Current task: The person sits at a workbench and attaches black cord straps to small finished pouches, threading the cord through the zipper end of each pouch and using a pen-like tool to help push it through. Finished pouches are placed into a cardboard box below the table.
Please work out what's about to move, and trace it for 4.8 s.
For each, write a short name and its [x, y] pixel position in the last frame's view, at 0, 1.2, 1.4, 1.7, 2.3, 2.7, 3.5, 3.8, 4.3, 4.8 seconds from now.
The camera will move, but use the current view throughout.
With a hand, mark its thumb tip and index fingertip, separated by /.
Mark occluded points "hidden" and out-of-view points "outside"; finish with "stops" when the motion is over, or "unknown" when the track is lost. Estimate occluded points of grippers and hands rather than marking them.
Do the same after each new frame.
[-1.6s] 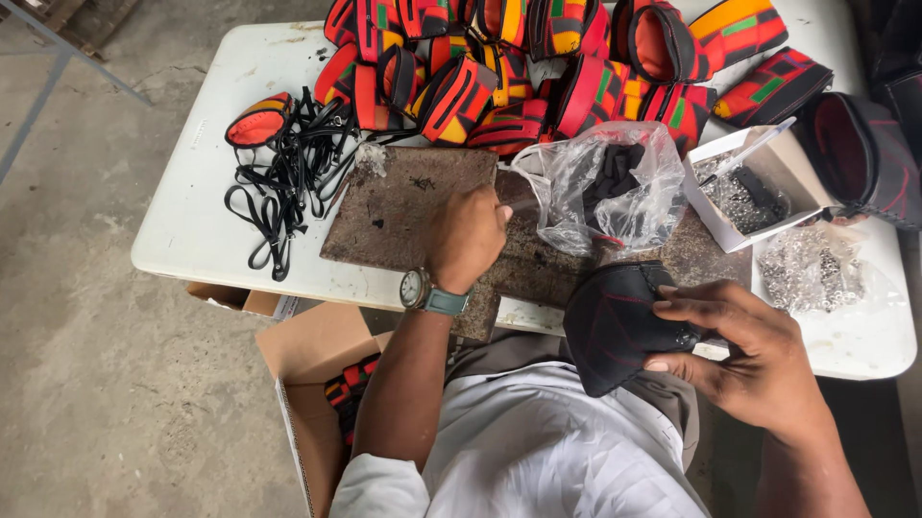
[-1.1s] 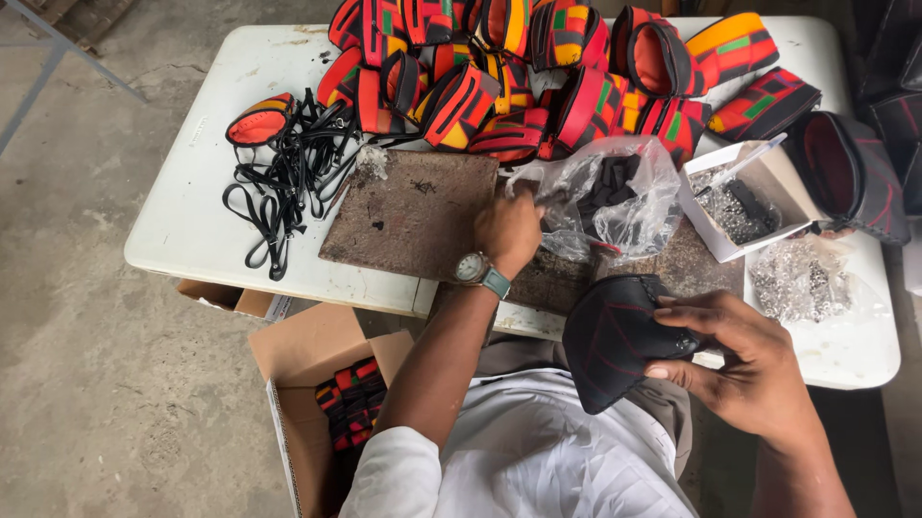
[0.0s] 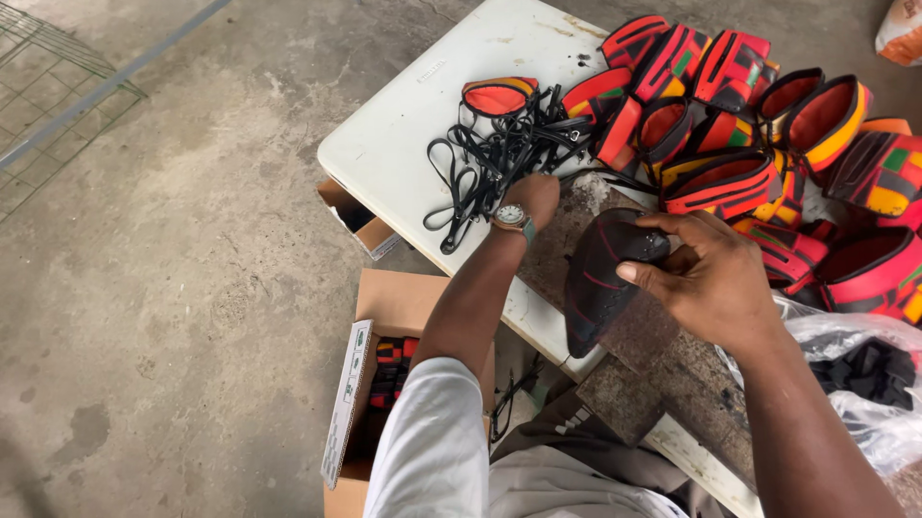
black pouch with red stitching: [605, 276] [720, 480] [727, 509] outside outside [650, 504] [603, 455] stops
square brown board: [573, 245] [608, 300] [610, 325] [641, 364] [629, 352] [640, 331] [668, 381] stops
thin metal punch: hidden [703, 306] [700, 347] [627, 338] [496, 321] [514, 271] [631, 317] [644, 342] [621, 366] [612, 392]
left hand: [552, 184]/[555, 185] [701, 308]/[696, 292] [696, 350]/[694, 333] [636, 297]/[649, 275] [519, 318]/[516, 314] [531, 279]/[531, 276] [638, 328]/[647, 316] [649, 359]/[656, 358] [631, 381]/[635, 372] [624, 409]/[622, 401]
right hand: [624, 273]/[645, 226] outside/[808, 484] outside outside outside outside [611, 509]/[643, 478] [608, 506]/[629, 462] [605, 489]/[622, 441] [601, 492]/[622, 440]

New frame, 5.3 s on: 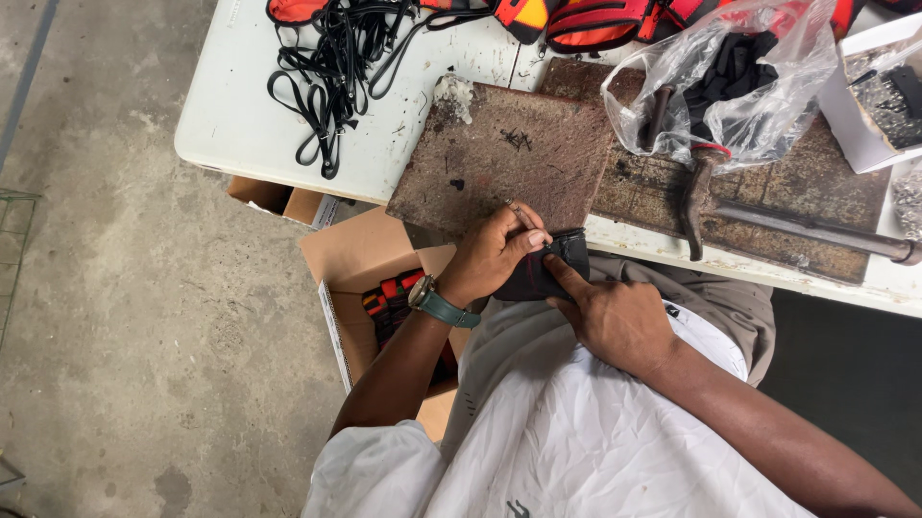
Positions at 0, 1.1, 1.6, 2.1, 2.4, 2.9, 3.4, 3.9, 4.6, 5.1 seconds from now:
black pouch with red stitching: [543, 269] [559, 266] [556, 265] [557, 265] [557, 266] [555, 269] [536, 274] [525, 268] [540, 268] [551, 269]
thin metal punch: [526, 222] [545, 237] [545, 239] [544, 241] [544, 242] [541, 242] [526, 162] [532, 181] [530, 229] [530, 227]
metal claw hammer: [771, 223] [812, 151] [641, 206] [651, 207] [743, 217] [757, 230] [757, 230] [757, 230] [757, 230] [725, 225]
left hand: [540, 233]/[540, 231] [554, 246]/[552, 241] [556, 241]/[556, 232] [554, 246]/[552, 240] [548, 251]/[551, 242] [551, 251]/[544, 241] [545, 168]/[536, 177] [550, 191]/[545, 197] [552, 241]/[543, 237] [550, 252]/[546, 249]
right hand: [555, 304]/[553, 256] [767, 188]/[809, 180] [676, 229]/[659, 200] [687, 225]/[692, 190] [739, 235]/[735, 189] [575, 334]/[578, 282] [560, 314]/[565, 290] [549, 307]/[547, 273] [545, 307]/[544, 274] [716, 231]/[735, 217]

